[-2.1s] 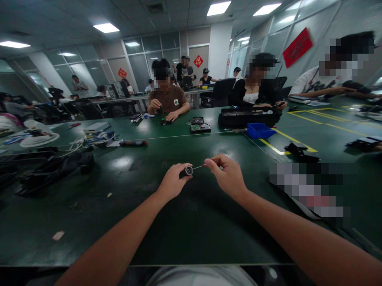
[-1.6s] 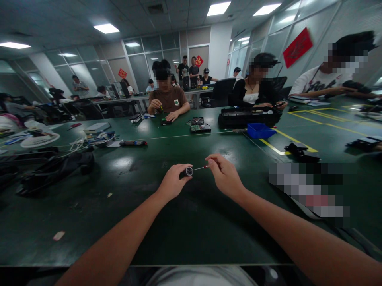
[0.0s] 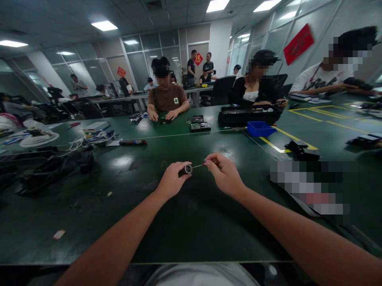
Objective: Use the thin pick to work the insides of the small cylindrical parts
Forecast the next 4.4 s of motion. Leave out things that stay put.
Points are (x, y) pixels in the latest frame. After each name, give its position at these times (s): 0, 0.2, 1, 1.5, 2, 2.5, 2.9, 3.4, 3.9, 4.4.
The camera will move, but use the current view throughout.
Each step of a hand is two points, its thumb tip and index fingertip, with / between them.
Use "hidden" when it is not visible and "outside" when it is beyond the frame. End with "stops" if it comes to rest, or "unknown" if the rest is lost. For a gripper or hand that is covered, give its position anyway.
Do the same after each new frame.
right hand: (207, 161)/(204, 163) (207, 159)/(204, 165) (214, 151)/(211, 158) (209, 157)/(207, 159) (209, 156)/(207, 158) (208, 159)/(206, 164) (209, 159)/(206, 161) (211, 154)/(209, 156) (211, 154)/(208, 157) (207, 160)/(207, 160)

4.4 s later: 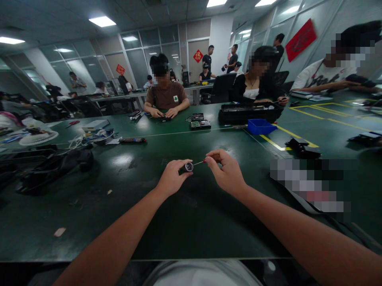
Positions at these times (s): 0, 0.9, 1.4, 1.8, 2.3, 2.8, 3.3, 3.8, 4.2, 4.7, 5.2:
right hand: (207, 158)/(207, 158) (208, 156)/(207, 156) (211, 152)/(208, 157) (209, 154)/(206, 157) (208, 159)/(205, 157) (208, 158)/(207, 155) (212, 151)/(210, 155) (209, 155)/(207, 157) stops

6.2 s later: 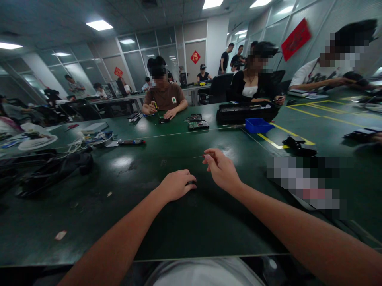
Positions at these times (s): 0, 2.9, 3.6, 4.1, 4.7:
small black cylinder with silver rim: hidden hidden hidden (30, 193) (164, 154)
right hand: (207, 156)/(204, 153) (204, 158)/(201, 156) (204, 158)/(200, 157) (205, 158)/(202, 156) (200, 160)/(203, 164)

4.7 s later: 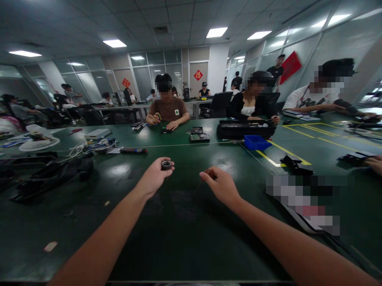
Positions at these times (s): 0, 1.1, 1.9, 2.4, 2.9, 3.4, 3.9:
small black cylinder with silver rim: (166, 165) (186, 181) stops
left hand: (172, 172)/(170, 160) (189, 186)/(192, 175) stops
right hand: (201, 173)/(203, 177) (207, 170)/(206, 170) (204, 174)/(202, 178) (206, 173)/(202, 172) (211, 165)/(210, 170) stops

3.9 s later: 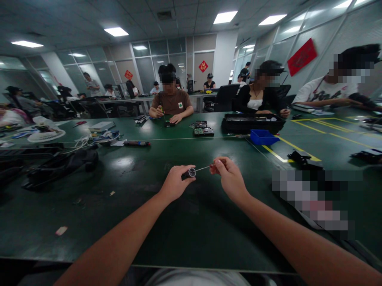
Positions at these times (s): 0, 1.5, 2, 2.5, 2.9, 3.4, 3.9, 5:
right hand: (216, 160)/(213, 162) (214, 160)/(211, 163) (217, 159)/(214, 162) (213, 160)/(211, 166) (213, 163)/(210, 168) (216, 156)/(215, 163) (216, 159)/(212, 163) (211, 163)/(209, 170)

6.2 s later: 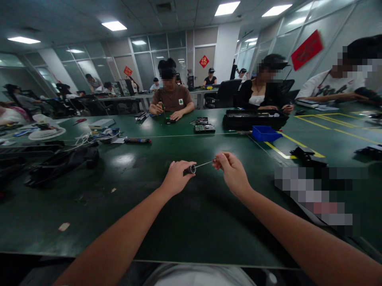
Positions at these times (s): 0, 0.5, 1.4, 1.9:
thin metal pick with red handle: (209, 163) (209, 167) (217, 162) (213, 162)
small black cylinder with silver rim: (190, 170) (191, 171) (186, 180) (183, 177)
left hand: (193, 174)/(196, 164) (193, 176)/(196, 166) (191, 187)/(192, 179) (189, 181)/(188, 181)
right hand: (219, 154)/(215, 158) (214, 159)/(212, 163) (214, 158)/(212, 163) (210, 160)/(208, 166)

